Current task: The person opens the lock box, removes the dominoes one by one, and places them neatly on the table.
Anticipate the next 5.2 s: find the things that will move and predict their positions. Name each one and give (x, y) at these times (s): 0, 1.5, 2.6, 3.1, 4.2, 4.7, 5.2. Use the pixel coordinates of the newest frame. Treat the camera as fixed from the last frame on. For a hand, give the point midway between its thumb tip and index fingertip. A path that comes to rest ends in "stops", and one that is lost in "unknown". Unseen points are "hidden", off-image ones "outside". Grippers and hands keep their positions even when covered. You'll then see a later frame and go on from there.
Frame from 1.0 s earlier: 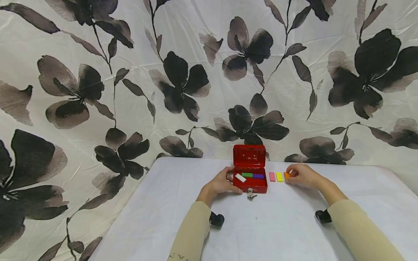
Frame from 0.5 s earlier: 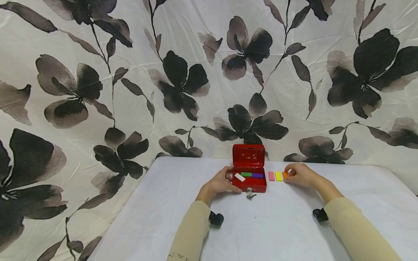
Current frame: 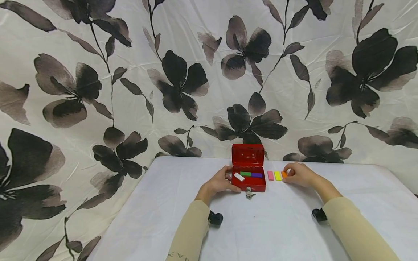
right hand: (276, 176) (260, 175) (240, 175) (236, 176) (232, 176) stops

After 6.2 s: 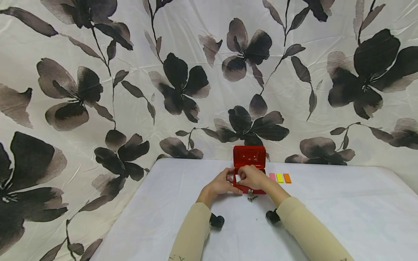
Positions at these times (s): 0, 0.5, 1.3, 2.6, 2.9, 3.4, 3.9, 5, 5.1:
white domino: (238, 178) (240, 177) (251, 176) (276, 176) (284, 176) (294, 176) stops
right hand: (231, 179) (234, 178) (244, 178) (268, 177) (275, 178) (286, 178) stops

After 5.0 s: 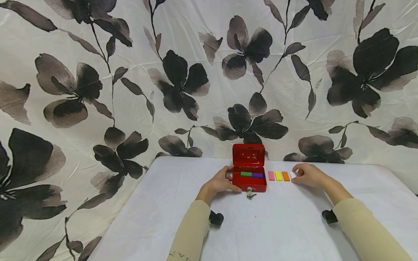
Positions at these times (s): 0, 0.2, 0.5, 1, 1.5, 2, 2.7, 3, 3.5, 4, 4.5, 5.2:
right hand: (285, 176) (285, 176) (285, 175) (287, 177) (290, 179) (288, 176) (268, 175) (256, 175) (246, 175) (242, 175) (241, 176) (236, 177)

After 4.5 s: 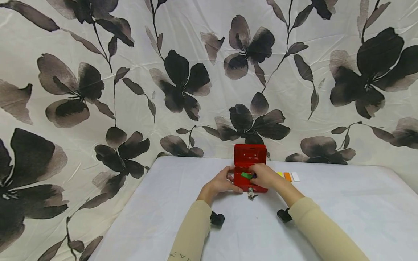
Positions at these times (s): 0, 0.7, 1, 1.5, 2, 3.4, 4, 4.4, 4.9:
green domino: (246, 175) (244, 176) (243, 177) (243, 178) (243, 178) (250, 171) (259, 172) (266, 172) (280, 172)
right hand: (242, 177) (238, 178) (237, 178) (236, 179) (237, 179) (243, 171) (252, 172) (259, 172) (272, 173)

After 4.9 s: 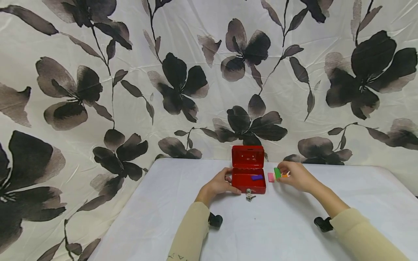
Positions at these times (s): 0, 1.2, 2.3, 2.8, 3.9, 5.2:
green domino: (278, 173) (301, 174) (301, 176) stops
right hand: (270, 174) (293, 175) (294, 177) (293, 177) (293, 176) (287, 180)

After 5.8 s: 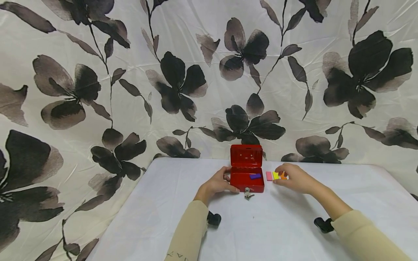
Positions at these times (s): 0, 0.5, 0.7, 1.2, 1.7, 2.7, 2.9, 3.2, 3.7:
right hand: (267, 177) (254, 177) (250, 176) (247, 178) stops

